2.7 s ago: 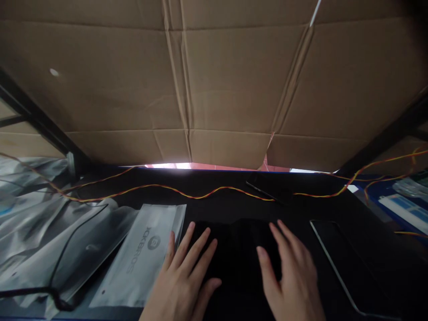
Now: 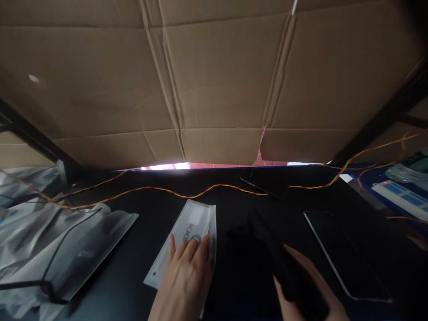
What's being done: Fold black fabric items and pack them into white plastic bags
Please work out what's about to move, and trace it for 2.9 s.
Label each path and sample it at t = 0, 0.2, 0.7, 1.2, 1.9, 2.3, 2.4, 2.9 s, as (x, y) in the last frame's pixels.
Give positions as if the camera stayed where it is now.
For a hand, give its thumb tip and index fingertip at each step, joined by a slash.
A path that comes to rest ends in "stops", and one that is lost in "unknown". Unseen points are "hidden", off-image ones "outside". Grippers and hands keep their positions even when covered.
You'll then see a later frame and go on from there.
black fabric item: (233, 258) (231, 259) (231, 260) (229, 267) (235, 279) (230, 267) (226, 267) (211, 266)
white plastic bag with logo: (186, 251) (193, 248) (188, 254) (192, 253) (207, 253) (202, 254) (199, 255) (199, 258)
left hand: (202, 258)/(214, 239) (201, 263)/(220, 237) (207, 258)/(217, 236) (208, 261)/(220, 244) (220, 273)/(238, 262) (214, 271)/(230, 244) (212, 269)/(227, 242) (221, 282)/(227, 236)

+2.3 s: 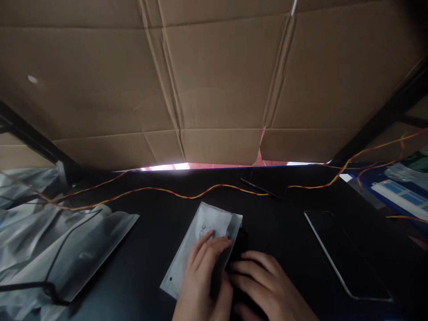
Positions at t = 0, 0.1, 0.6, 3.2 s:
black fabric item: (231, 267) (227, 267) (212, 266) hidden
white plastic bag with logo: (203, 254) (200, 255) (200, 259) (216, 274)
left hand: (215, 271)/(231, 244) (213, 270)/(228, 242) (222, 282)/(228, 237) (220, 298)/(211, 257)
right hand: (243, 288)/(230, 276) (232, 292)/(216, 278) (212, 301)/(196, 282) (255, 258)/(247, 228)

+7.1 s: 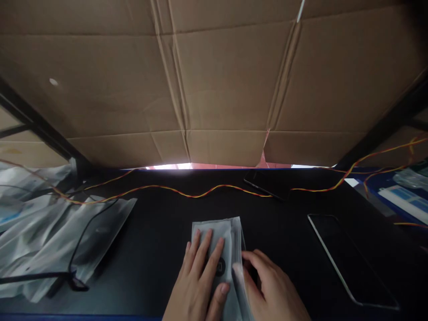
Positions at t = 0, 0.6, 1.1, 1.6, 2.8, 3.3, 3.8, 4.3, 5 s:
black fabric item: (224, 272) (271, 248) (269, 248) (259, 264) (240, 270) (246, 254) (241, 253) (237, 254) (240, 258)
white plastic bag with logo: (215, 270) (161, 263) (140, 247) (136, 249) stops
left hand: (220, 277)/(223, 242) (167, 267)/(172, 238) (143, 267)/(159, 241) (229, 288)/(231, 251) (190, 272)/(207, 279) (214, 279)/(228, 252) (217, 267)/(231, 235) (198, 230)/(213, 210) (200, 219)/(207, 207)
right hand: (243, 265)/(237, 257) (274, 246)/(271, 243) (260, 258)/(258, 238) unknown

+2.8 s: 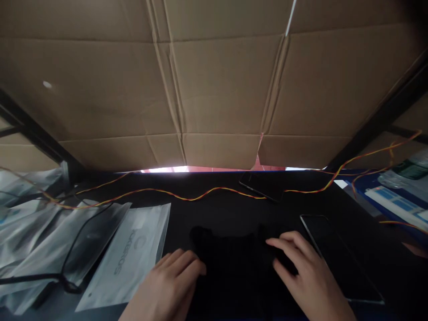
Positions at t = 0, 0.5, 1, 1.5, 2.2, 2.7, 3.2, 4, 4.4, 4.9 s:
black fabric item: (235, 272) (241, 256) (236, 255) (232, 257) (236, 260) (236, 261) (225, 267) (241, 266) (220, 263) (223, 266)
left hand: (185, 275)/(202, 282) (210, 283)/(223, 254) (213, 270)/(226, 237) (194, 233)/(208, 213) (196, 222)/(203, 210) (178, 253)/(187, 247) (171, 282)/(187, 271) (219, 270)/(239, 253) (200, 265)/(212, 245) (198, 270)/(209, 247)
right hand: (280, 254)/(269, 244) (260, 243)/(261, 216) (243, 278)/(232, 244) (243, 281)/(230, 251) (270, 211)/(266, 208) (283, 253)/(274, 240) (255, 270)/(250, 267) (287, 245)/(290, 246) (239, 277)/(227, 266) (252, 268)/(241, 244)

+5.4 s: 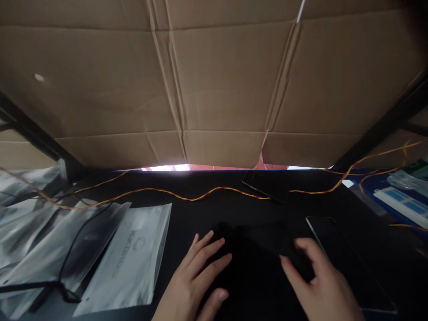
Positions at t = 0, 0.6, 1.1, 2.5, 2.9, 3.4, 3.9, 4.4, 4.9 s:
black fabric item: (254, 267) (245, 260) (250, 257) (272, 278) (234, 270) (225, 277) (222, 276) (216, 277) (210, 274)
white plastic bag with logo: (128, 257) (128, 257) (146, 257) (185, 260) (192, 260) (195, 268) (201, 271) (206, 271) (203, 268)
left hand: (223, 286)/(233, 257) (219, 276)/(230, 249) (175, 250)/(179, 238) (208, 261)/(221, 253) (204, 263)/(207, 261) (210, 279)/(222, 258) outside/(228, 250) outside/(233, 257) (213, 320)/(218, 249)
right hand: (285, 250)/(288, 247) (238, 267)/(230, 235) (238, 268)/(233, 236) (289, 285)/(272, 256) (224, 285)/(217, 274) (217, 299)/(202, 275) (195, 299)/(190, 260) (204, 313)/(194, 295) (205, 311)/(201, 299)

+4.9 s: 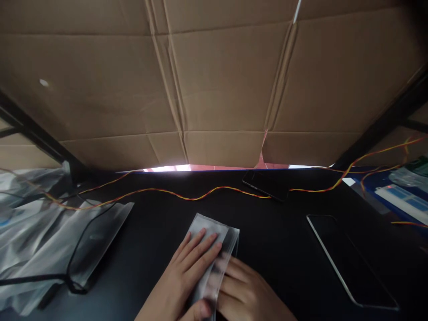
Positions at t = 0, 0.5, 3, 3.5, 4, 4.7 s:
white plastic bag with logo: (204, 266) (205, 269) hidden (214, 277) (223, 273) (128, 251)
left hand: (214, 316)/(219, 247) (227, 307)/(224, 243) unknown
right hand: (206, 307)/(203, 296) (239, 292)/(220, 286) unknown

